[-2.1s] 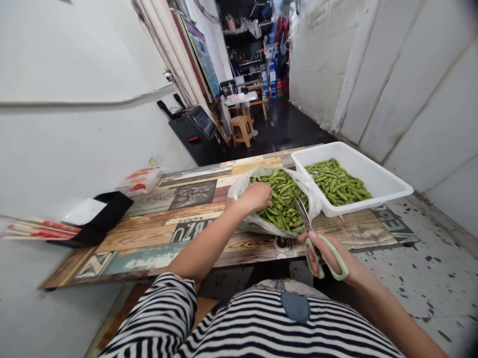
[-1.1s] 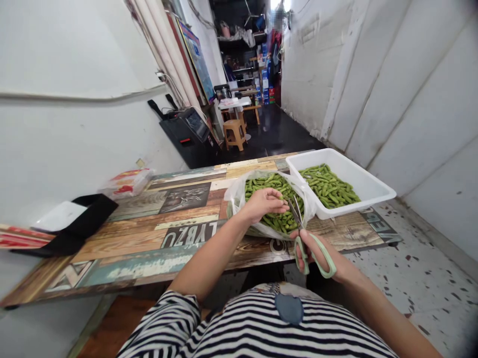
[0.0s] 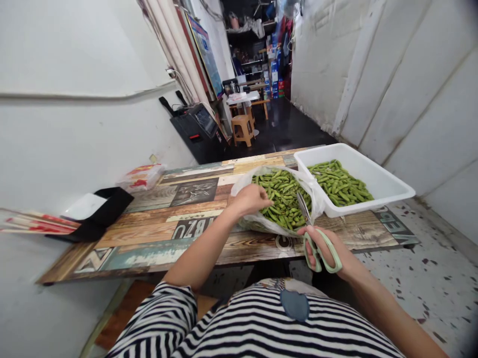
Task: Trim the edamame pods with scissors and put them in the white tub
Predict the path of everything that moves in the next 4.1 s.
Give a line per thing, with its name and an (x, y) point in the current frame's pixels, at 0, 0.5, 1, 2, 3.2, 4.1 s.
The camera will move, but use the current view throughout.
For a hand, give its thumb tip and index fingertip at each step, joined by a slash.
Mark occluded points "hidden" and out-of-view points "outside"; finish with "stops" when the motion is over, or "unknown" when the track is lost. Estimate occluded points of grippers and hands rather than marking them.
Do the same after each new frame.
left hand: (271, 202)/(266, 202) (285, 203)/(284, 205) (295, 204)/(287, 208) unknown

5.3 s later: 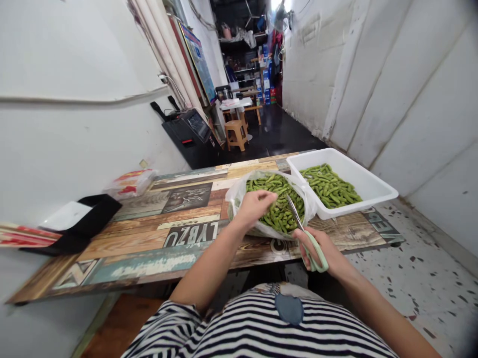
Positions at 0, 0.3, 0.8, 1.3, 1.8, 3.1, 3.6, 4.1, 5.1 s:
handful of green edamame pods: (276, 198) (259, 202) (267, 201) (275, 200) (282, 206) (258, 199) (267, 198) (276, 196) (278, 199)
left hand: (277, 196)/(276, 201) (268, 189)/(264, 194) (267, 202)/(263, 201) (281, 202)/(281, 208) (288, 206)/(282, 216) (272, 188)/(270, 187) (272, 200)/(274, 197) (286, 196)/(282, 202) (286, 201)/(279, 204)

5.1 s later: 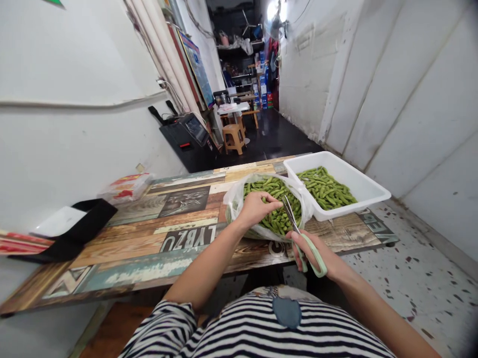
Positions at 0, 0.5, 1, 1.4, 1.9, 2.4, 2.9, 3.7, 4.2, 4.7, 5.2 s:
handful of green edamame pods: hidden hidden hidden hidden (277, 204) (279, 208) (286, 210) stops
right hand: (290, 232)/(292, 245) (292, 232)/(294, 246) (298, 233)/(293, 243) (298, 230)/(292, 240) (290, 229)/(286, 242) (288, 230)/(287, 243) (291, 229)/(286, 239) (299, 227)/(291, 237) (290, 228)/(290, 240) (293, 224)/(286, 235) (297, 227)/(290, 238)

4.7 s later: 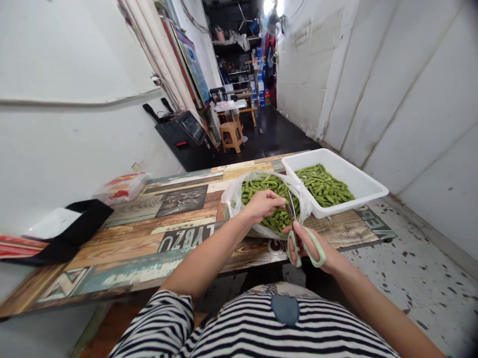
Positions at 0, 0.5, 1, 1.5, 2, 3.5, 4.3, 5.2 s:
scissors with pale green handles: (297, 226) (300, 232) (300, 232) (297, 227) (296, 229) (306, 234) (295, 229) (295, 229)
handful of green edamame pods: (285, 204) (283, 204) (282, 204) (281, 204) (277, 196) hidden (280, 204) (285, 208)
left hand: (288, 201)/(280, 202) (277, 186)/(277, 187) (282, 190)/(279, 190) (283, 207)/(278, 209) (282, 199)/(277, 199) (282, 178)/(286, 178) (282, 206)/(279, 205) (283, 203)/(276, 203)
right hand: (292, 222)/(284, 233) (295, 225)/(289, 236) (297, 227)/(290, 237) (289, 224)/(286, 236) (293, 226)/(284, 235) (305, 228)/(294, 239) (288, 224)/(288, 238) (289, 221)/(282, 234)

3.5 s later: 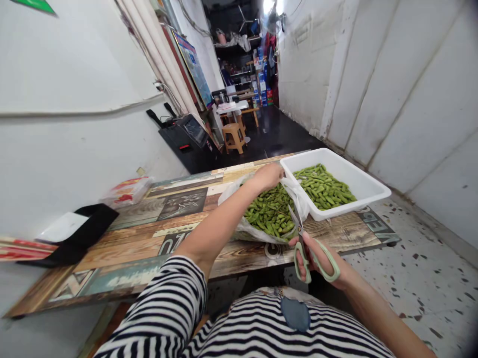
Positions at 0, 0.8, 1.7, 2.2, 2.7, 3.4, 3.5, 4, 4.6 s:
scissors with pale green handles: (302, 238) (291, 232) (291, 232) (297, 233) (297, 232) (292, 229) (290, 231) (291, 231) (299, 237)
left hand: (279, 179)/(284, 179) (279, 209)/(276, 208) (280, 205)/(273, 206) (269, 193)/(274, 192) (282, 208)/(280, 207) (278, 197)/(275, 201) (278, 196)/(274, 202) (276, 203)/(273, 207) (271, 183)/(271, 183)
right hand: (301, 231)/(291, 243) (284, 228)/(284, 241) (285, 224)/(279, 237) (294, 226)/(285, 237) (288, 231)/(287, 243) (288, 225)/(282, 236) (287, 226)/(279, 238) (285, 223)/(280, 237) (295, 232)/(289, 243)

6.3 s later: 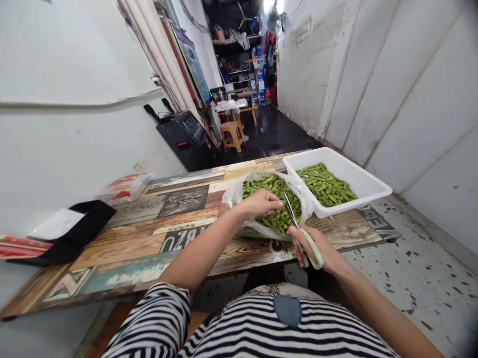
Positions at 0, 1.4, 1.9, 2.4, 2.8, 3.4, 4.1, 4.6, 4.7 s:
handful of green edamame pods: (282, 204) hidden (282, 203) (281, 204) (284, 203) (282, 202) (280, 202) (275, 194) (272, 194)
left hand: (286, 205)/(284, 212) (271, 185)/(270, 187) (281, 205)/(282, 207) (283, 208)/(281, 208) (282, 200)/(273, 200) (270, 191)/(274, 185) (286, 206)/(281, 206) (282, 193)/(276, 198) (280, 193)/(274, 196)
right hand: (289, 228)/(292, 240) (296, 229)/(293, 240) (291, 223)/(294, 238) (286, 227)/(293, 240) (293, 223)/(285, 233) (294, 225)/(287, 236) (288, 227)/(292, 241) (292, 223)/(284, 234) (292, 221)/(284, 232)

